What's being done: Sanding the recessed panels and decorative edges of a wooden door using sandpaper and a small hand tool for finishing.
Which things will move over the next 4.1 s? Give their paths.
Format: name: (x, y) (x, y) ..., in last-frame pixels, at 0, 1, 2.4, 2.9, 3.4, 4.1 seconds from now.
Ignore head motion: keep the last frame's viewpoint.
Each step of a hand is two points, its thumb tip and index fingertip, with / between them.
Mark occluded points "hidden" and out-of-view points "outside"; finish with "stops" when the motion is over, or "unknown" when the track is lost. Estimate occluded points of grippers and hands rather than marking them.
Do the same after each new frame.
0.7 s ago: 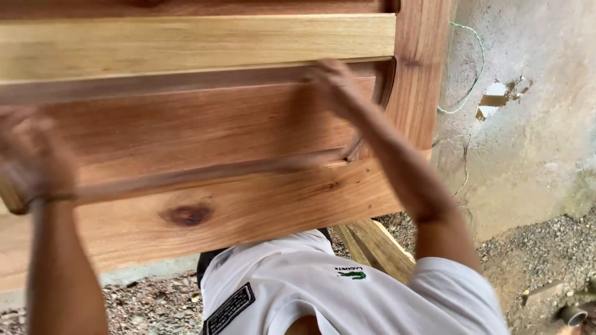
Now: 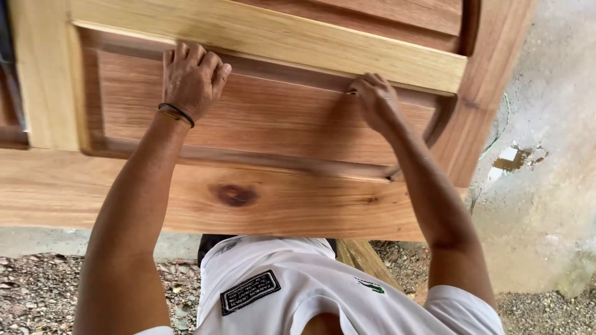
folded dark red sandpaper: (353, 91) hidden (109, 133) (105, 143) (53, 155) outside
left hand: (228, 65)/(212, 71) outside outside (66, 152)/(90, 139) (33, 146)/(50, 133) outside
right hand: (357, 93)/(350, 89) (76, 32)/(87, 38) (113, 132)/(108, 130) (107, 143)/(109, 140) (58, 164)/(70, 158) outside

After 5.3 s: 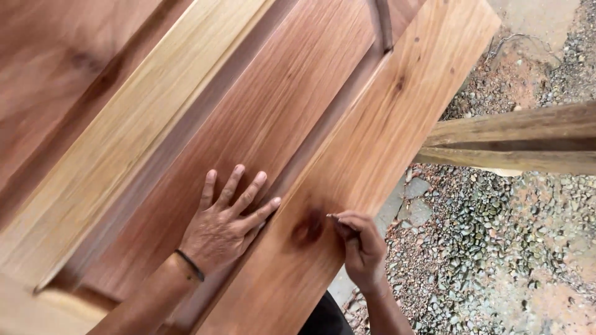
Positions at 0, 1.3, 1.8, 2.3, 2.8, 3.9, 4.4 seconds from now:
folded dark red sandpaper: (334, 219) hidden (361, 166) (364, 161) (267, 264) (260, 270) (258, 178)
left hand: (260, 216)/(282, 197) outside (229, 163)/(182, 135) (168, 236)/(104, 228) (174, 229)/(138, 211) (174, 224)/(152, 190) (197, 185)/(181, 148)

